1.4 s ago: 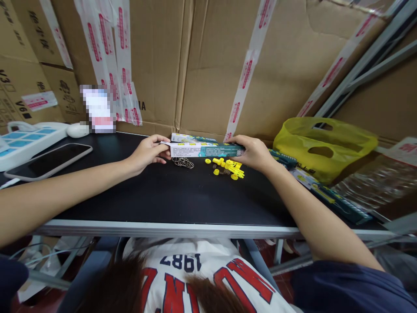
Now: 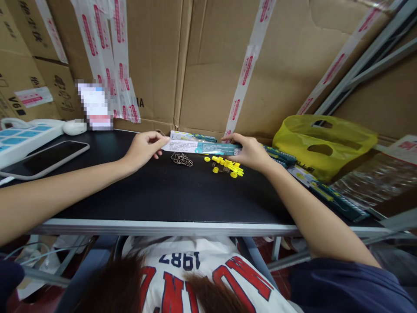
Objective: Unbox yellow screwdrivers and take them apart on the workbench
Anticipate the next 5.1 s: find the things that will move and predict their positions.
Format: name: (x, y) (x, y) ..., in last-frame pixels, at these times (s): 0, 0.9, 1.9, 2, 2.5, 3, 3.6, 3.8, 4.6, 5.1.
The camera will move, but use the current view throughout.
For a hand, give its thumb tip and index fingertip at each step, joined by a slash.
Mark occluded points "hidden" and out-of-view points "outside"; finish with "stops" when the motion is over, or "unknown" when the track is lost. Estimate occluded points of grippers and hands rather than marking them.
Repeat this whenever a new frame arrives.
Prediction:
white and teal screwdriver box: (203, 148) (204, 145) (214, 148) (217, 148) (220, 151) (251, 132) (261, 146) (261, 147) (265, 148) (265, 148)
yellow and clear screwdriver: hidden hidden (177, 154) (178, 155) (182, 160) (184, 136) (189, 145) (189, 146) (191, 150) (191, 153)
small yellow end cap: hidden hidden hidden hidden hidden (210, 130) (218, 147) (218, 148) (220, 155) (220, 158)
yellow flanged collar: hidden hidden hidden hidden hidden (203, 132) (211, 146) (211, 148) (212, 154) (212, 156)
left hand: (168, 140)/(166, 146) (171, 148)/(175, 146) (176, 147)/(174, 156) (172, 142)/(172, 154) (179, 161)/(174, 153) (162, 133)/(159, 130) (164, 136)/(161, 133) (165, 137)/(162, 135) (168, 140)/(165, 139) (169, 141)/(166, 141)
right hand: (223, 156)/(222, 141) (228, 142)/(230, 149) (239, 138)/(239, 143) (242, 137)/(240, 142) (244, 137)/(243, 141) (274, 127)/(272, 134) (274, 143)/(281, 151) (274, 145)/(281, 152) (279, 138)/(282, 141) (213, 162)/(216, 169)

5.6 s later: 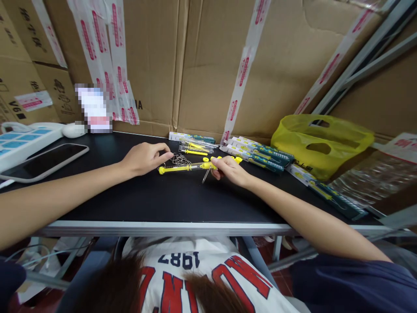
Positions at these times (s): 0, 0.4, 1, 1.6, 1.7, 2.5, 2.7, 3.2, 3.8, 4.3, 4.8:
yellow and clear screwdriver: (187, 168) (189, 170) (189, 167) (186, 174) stops
bent metal wire clip: (206, 176) (193, 179) (188, 180) (184, 180) stops
yellow flanged collar: (207, 166) (198, 171) (198, 168) (195, 176) stops
left hand: (172, 153)/(168, 156) (194, 191)/(196, 162) (184, 171)/(184, 168) (181, 175)/(178, 175) stops
right hand: (211, 159)/(219, 180) (199, 166)/(211, 186) (202, 166)/(208, 180) (199, 182)/(204, 179) (198, 183)/(202, 180) (197, 182)/(202, 177) (199, 178)/(201, 180) (200, 181)/(203, 180) (199, 181)/(202, 179) stops

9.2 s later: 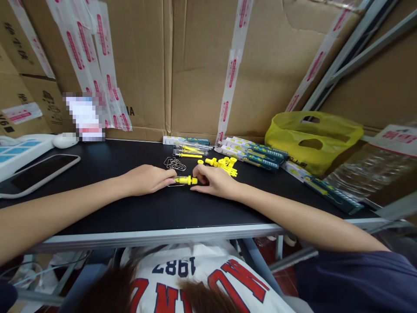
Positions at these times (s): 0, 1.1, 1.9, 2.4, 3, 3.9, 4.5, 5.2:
yellow and clear screwdriver: (179, 180) (179, 181) (179, 180) (179, 180) (179, 180) (179, 180) (179, 181) (180, 168)
small yellow end cap: (195, 181) (195, 181) (195, 181) (198, 178) (223, 169) hidden hidden hidden
bent metal wire clip: (177, 185) (177, 186) (177, 185) (177, 186) (177, 186) (177, 186) (177, 187) (186, 175)
yellow flanged collar: (188, 180) (188, 181) (188, 181) (188, 180) (188, 180) (188, 180) (188, 181) (190, 164)
left hand: (174, 182)/(171, 182) (174, 181)/(171, 182) (174, 182)/(172, 182) (174, 181)/(171, 182) (174, 182)/(171, 183) (174, 182)/(172, 182) (172, 181)/(173, 182) (175, 173)/(176, 167)
right hand: (192, 188)/(196, 181) (193, 186)/(194, 182) (193, 186)/(194, 182) (197, 183)/(197, 179) (223, 173)/(223, 170) (206, 175)/(207, 169) (188, 188)/(190, 183) (187, 175)/(185, 179)

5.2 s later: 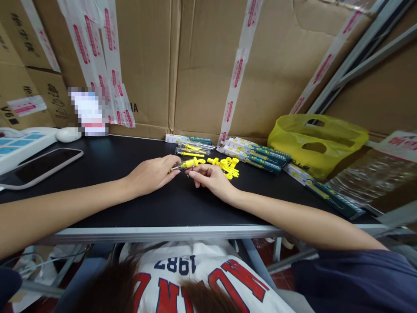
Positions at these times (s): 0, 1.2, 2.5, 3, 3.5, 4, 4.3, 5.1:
yellow and clear screwdriver: (182, 166) (180, 175) (177, 181) (173, 185) (174, 186) (174, 182) stops
bent metal wire clip: (188, 173) (189, 187) (191, 191) (193, 183) (175, 160) hidden hidden hidden
yellow flanged collar: (193, 163) (189, 175) (186, 181) (184, 188) (185, 190) (185, 183) stops
left hand: (177, 171)/(178, 165) (180, 180)/(182, 173) (179, 186)/(174, 183) (180, 194)/(172, 189) (180, 195)/(174, 189) (180, 188)/(176, 184) (178, 188)/(176, 183) (178, 185)/(175, 182)
right hand: (189, 173)/(187, 177) (193, 181)/(192, 178) (190, 181)/(183, 182) (192, 174)/(187, 175) (178, 158)/(175, 157) (182, 158)/(181, 159) (184, 194)/(183, 180) (188, 188)/(191, 180)

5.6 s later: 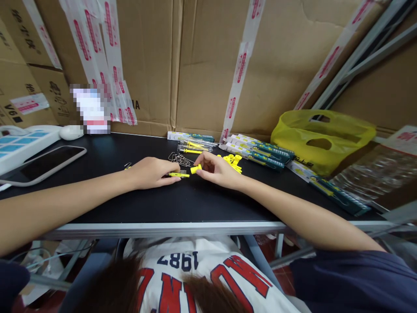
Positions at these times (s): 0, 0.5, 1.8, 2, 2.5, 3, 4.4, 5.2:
yellow and clear screwdriver: (175, 175) (175, 175) (176, 177) (176, 177) (179, 175) (179, 175) (179, 170) (183, 159)
yellow flanged collar: (195, 169) (215, 153) hidden hidden hidden hidden hidden hidden
left hand: (179, 179)/(176, 176) (179, 179)/(177, 176) (180, 182)/(178, 178) (180, 182)/(177, 179) (179, 180)/(177, 178) (179, 180)/(178, 176) (183, 176)/(182, 168) (180, 165)/(180, 162)
right hand: (196, 173)/(197, 168) (213, 154)/(217, 151) (203, 166)/(204, 163) (189, 182)/(190, 177) (193, 175)/(196, 175) (217, 158)/(216, 158) (194, 168)/(198, 165) (201, 159)/(204, 151)

